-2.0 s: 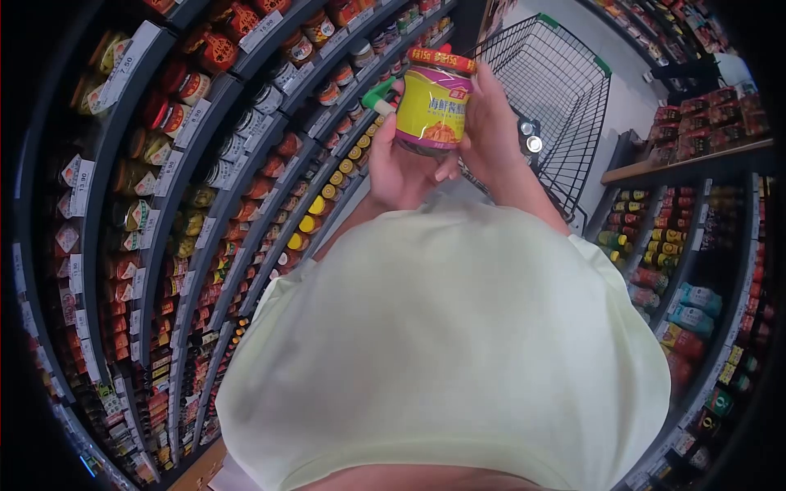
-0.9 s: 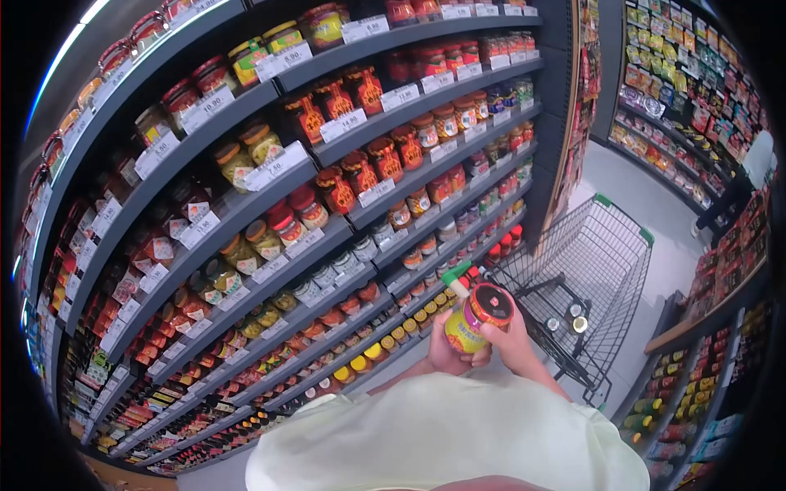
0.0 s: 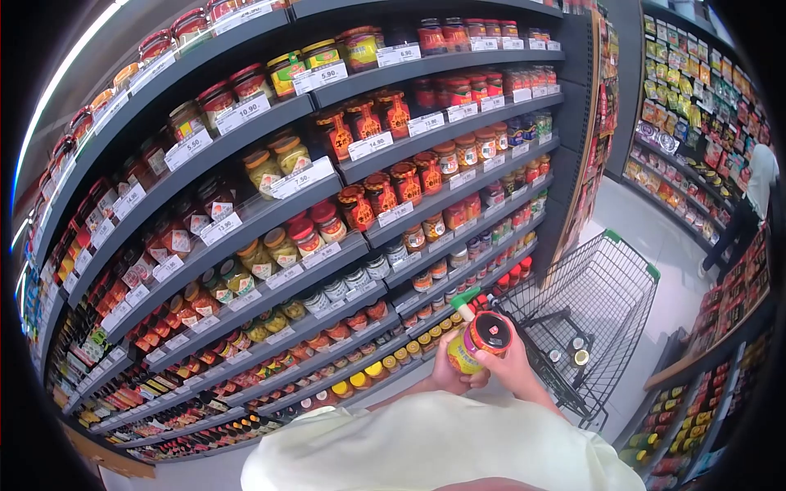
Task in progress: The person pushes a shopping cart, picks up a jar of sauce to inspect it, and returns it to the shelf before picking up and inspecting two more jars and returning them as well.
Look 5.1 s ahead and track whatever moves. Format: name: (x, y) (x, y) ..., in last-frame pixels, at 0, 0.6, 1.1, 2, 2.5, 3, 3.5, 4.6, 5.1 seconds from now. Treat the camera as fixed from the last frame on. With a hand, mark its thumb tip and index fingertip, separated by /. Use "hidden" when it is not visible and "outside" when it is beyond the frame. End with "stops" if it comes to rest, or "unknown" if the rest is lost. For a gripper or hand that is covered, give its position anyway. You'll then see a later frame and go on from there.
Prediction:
yellow-labeled sauce jar with red and black lid: (478, 344) (465, 328) (398, 270) (404, 159) (418, 145) (423, 75) (414, 17) (392, 43) hidden
left hand: (456, 329)/(488, 347) (433, 319)/(475, 325) (351, 274)/(397, 263) (379, 179)/(383, 149) (396, 157)/(397, 142) (402, 80)/(408, 77) (376, 108)/(373, 83) (379, 375)/(371, 366) (428, 336)/(435, 319)
right hand: (474, 354)/(485, 319) (465, 338)/(467, 305) (396, 272)/(404, 234) (392, 173)/(407, 134) (422, 130)/(425, 124) (421, 61)/(423, 66) (398, 18)/(432, 4) (372, 35)/(400, 34) (494, 193)/(500, 182)

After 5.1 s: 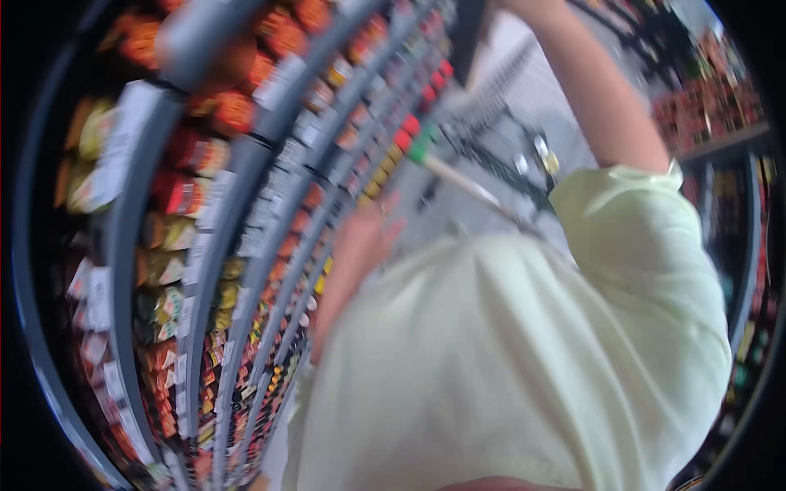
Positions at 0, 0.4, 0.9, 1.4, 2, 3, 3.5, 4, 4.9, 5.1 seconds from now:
green-lidded jar of chili sauce: hidden (525, 172) (525, 172) (525, 172) (525, 172) (494, 196) (529, 156) (459, 229) (256, 320) (258, 311)
wire shopping cart with green trim: (510, 135) (510, 135) (541, 175) (512, 199) (527, 161) stops
left hand: (407, 223)/(403, 196) (483, 223)/(497, 176) (472, 230)/(475, 200) (416, 268)/(424, 261) (464, 275)/(466, 233) (484, 210)/(494, 181) (530, 185)/(537, 136) (498, 300)/(448, 233) (283, 369)/(203, 328) (278, 364)/(201, 314)
right hand: outside (548, 236)/(558, 225) (535, 276)/(546, 259) (539, 321)/(545, 314) (559, 274)/(558, 264) (502, 194)/(506, 192) (561, 141)/(547, 136) (516, 243)/(475, 200) (243, 322)/(224, 286) (246, 306)/(225, 276)

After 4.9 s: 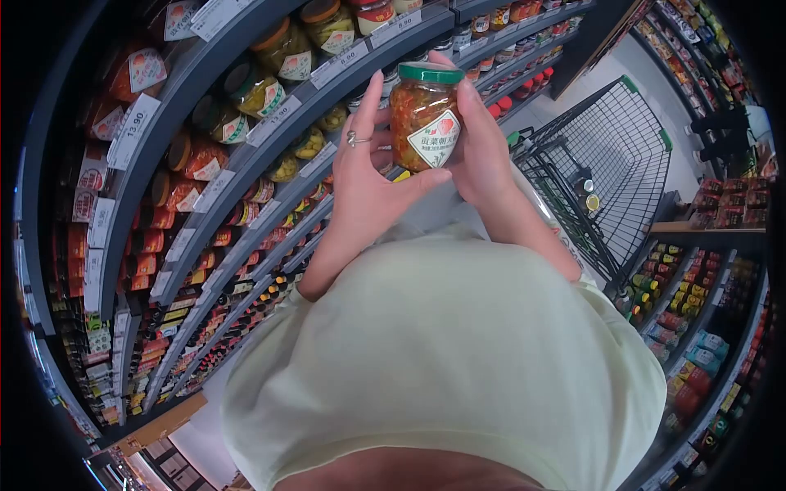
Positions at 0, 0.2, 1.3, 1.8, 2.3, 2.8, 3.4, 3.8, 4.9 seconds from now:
green-lidded jar of chili sauce: (426, 118) (430, 108) (411, 145) (413, 151) (400, 136) (415, 128) (387, 122) (380, 121) hidden
left hand: (444, 173)/(377, 79) (445, 163)/(380, 70) (449, 201)/(360, 103) (450, 209)/(361, 108) (425, 182)/(338, 112) (406, 168)/(416, 148) (399, 166)/(328, 107) (396, 169)/(337, 111) unknown
right hand: (470, 80)/(433, 59) (479, 70)/(436, 55) (429, 105)/(401, 71) (435, 109)/(405, 75) (437, 106)/(408, 63) (460, 107)/(412, 78) (487, 89)/(411, 73) (467, 101)/(413, 76) unknown

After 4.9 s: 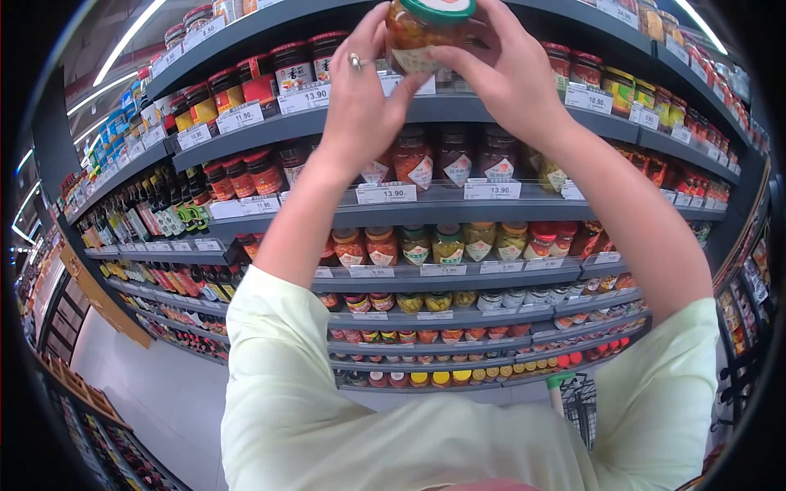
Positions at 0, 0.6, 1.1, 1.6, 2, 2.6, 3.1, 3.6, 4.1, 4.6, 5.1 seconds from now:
green-lidded jar of chili sauce: (427, 29) (390, 35) (391, 46) (387, 54) (388, 55) (387, 54) hidden hidden hidden hidden hidden
wire shopping cart with green trim: (580, 405) (580, 405) (580, 405) (580, 405) (580, 405) (580, 405) (580, 405) (619, 434) (617, 434) (596, 427) (599, 421)
left hand: (429, 80)/(388, 11) (389, 64)/(368, 11) (389, 65)/(361, 18) (387, 65)/(367, 36) (377, 56)/(366, 31) (367, 45)/(365, 32) (520, 297)/(536, 285) (571, 433)/(601, 419) (545, 418)/(557, 417) (513, 421)/(532, 415) (529, 407)/(549, 392)
right hand: (440, 50)/outside (403, 50)/outside (387, 48)/(398, 18) (384, 58)/(392, 32) (390, 57)/(396, 30) (393, 54)/(399, 27) (636, 353)/(644, 337) (585, 488)/outside (552, 487)/(562, 490) (522, 488)/(525, 489) (573, 447)/(572, 447)

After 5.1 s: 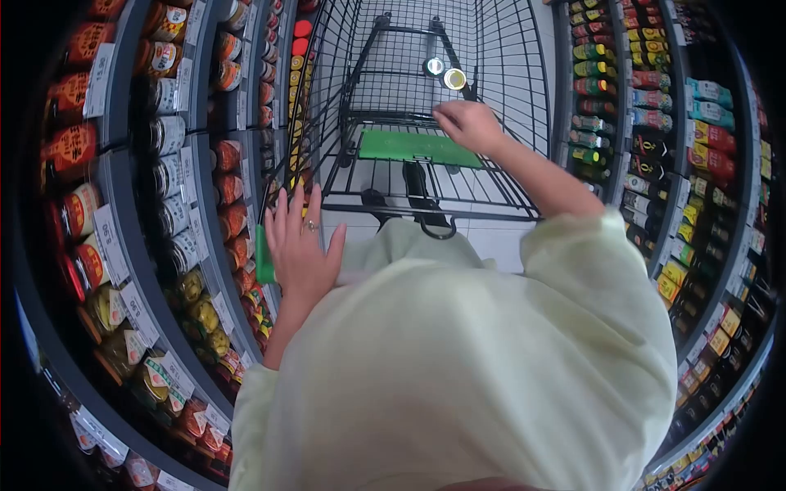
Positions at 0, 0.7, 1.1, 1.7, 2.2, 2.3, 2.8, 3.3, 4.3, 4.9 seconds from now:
green-lidded jar of chili sauce: (434, 68) (427, 69) (400, 72) (383, 223) (233, 345) (208, 357) (184, 398) (195, 408) (196, 409) (210, 417)
wire shopping cart with green trim: (415, 98) (431, 92) stops
left hand: (339, 227)/(317, 189) (329, 232)/(312, 201) (334, 208)/(315, 180) (305, 258)/(311, 164) (254, 380)/(203, 298) (242, 395)/(186, 322) (221, 415)/(167, 381) (241, 385)/(196, 427) (239, 421)/(174, 388) (259, 432)/(176, 383)
right hand: (440, 118)/(439, 115) (422, 80)/(428, 60) (407, 80)/(404, 57) (433, 233)/(371, 161) (274, 378)/(200, 255) (231, 389)/(170, 283) (193, 416)/(149, 366) (196, 426)/(167, 371) (199, 432)/(144, 375) (224, 443)/(151, 389)

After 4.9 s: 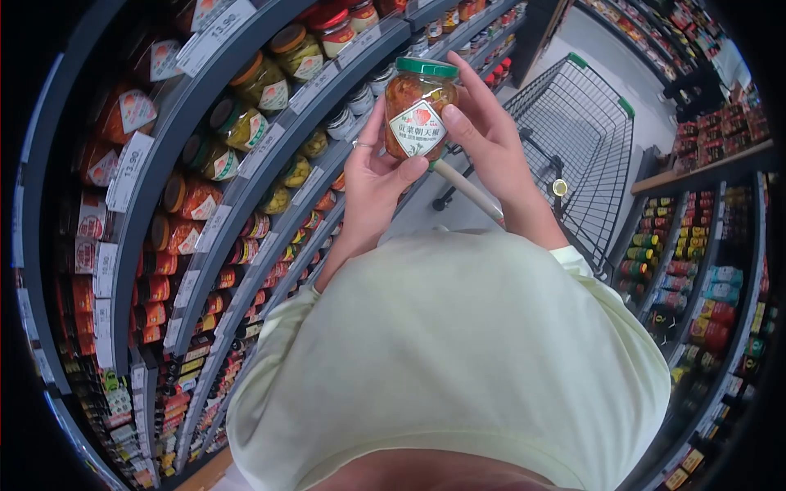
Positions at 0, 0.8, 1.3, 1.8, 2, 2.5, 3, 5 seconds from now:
green-lidded jar of chili sauce: (420, 112) (530, 123) outside hidden hidden hidden hidden hidden
left hand: (429, 157)/(385, 95) (514, 177)/(495, 91) (340, 79)/outside unknown
right hand: (445, 112)/(451, 59) (540, 141)/(575, 88) (354, 53)/outside unknown

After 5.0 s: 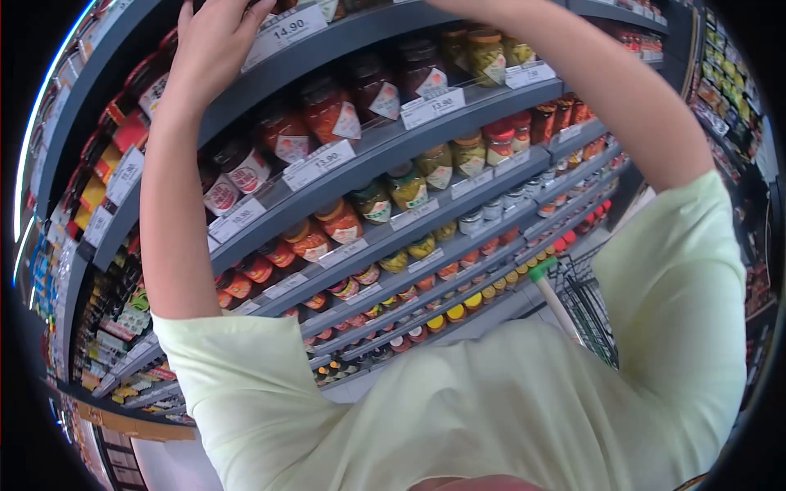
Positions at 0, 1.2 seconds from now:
wire shopping cart with green trim: (583, 301) (636, 302)
left hand: (260, 6)/outside (549, 318)/(560, 307)
right hand: outside (602, 424)/(623, 408)

